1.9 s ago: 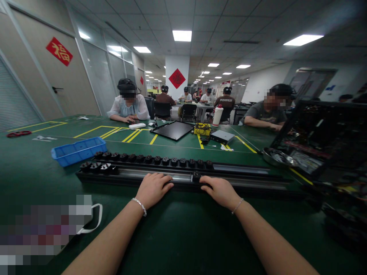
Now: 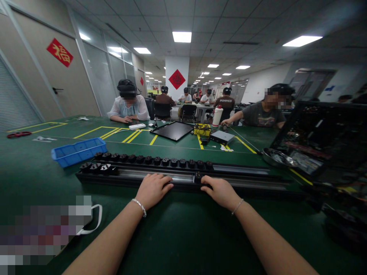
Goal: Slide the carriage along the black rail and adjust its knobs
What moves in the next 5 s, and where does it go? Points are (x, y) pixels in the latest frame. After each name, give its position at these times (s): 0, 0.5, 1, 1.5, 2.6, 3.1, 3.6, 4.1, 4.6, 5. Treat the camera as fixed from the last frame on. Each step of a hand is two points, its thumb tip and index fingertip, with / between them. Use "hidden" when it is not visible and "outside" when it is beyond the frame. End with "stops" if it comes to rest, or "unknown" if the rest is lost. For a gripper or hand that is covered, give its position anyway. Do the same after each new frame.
right hand: (203, 188)/(201, 185) (203, 187)/(202, 185) (203, 188)/(202, 186) (205, 187)/(202, 185) (204, 187)/(205, 187) (204, 187)/(205, 187) (205, 186)/(205, 187) (210, 185)/(204, 184) stops

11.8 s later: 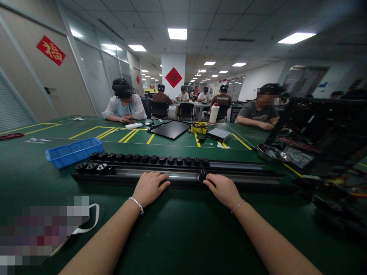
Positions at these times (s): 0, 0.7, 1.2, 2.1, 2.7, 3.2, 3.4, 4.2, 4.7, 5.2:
right hand: (205, 181)/(207, 184) (205, 181)/(209, 184) (209, 181)/(207, 182) (210, 181)/(208, 184) (210, 180)/(209, 184) (210, 180)/(210, 185) (210, 180)/(211, 184) (211, 180)/(210, 183) (211, 180)/(210, 184) (214, 180)/(211, 182)

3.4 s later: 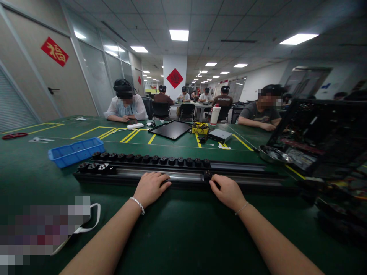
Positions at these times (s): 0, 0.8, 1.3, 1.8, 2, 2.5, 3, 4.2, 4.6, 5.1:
right hand: (211, 181)/(212, 185) (212, 181)/(211, 184) (213, 181)/(212, 185) (215, 181)/(212, 183) (215, 181)/(213, 184) (216, 181)/(215, 185) (216, 180)/(214, 185) (217, 180)/(216, 185) (217, 180)/(216, 185) (222, 181)/(217, 182)

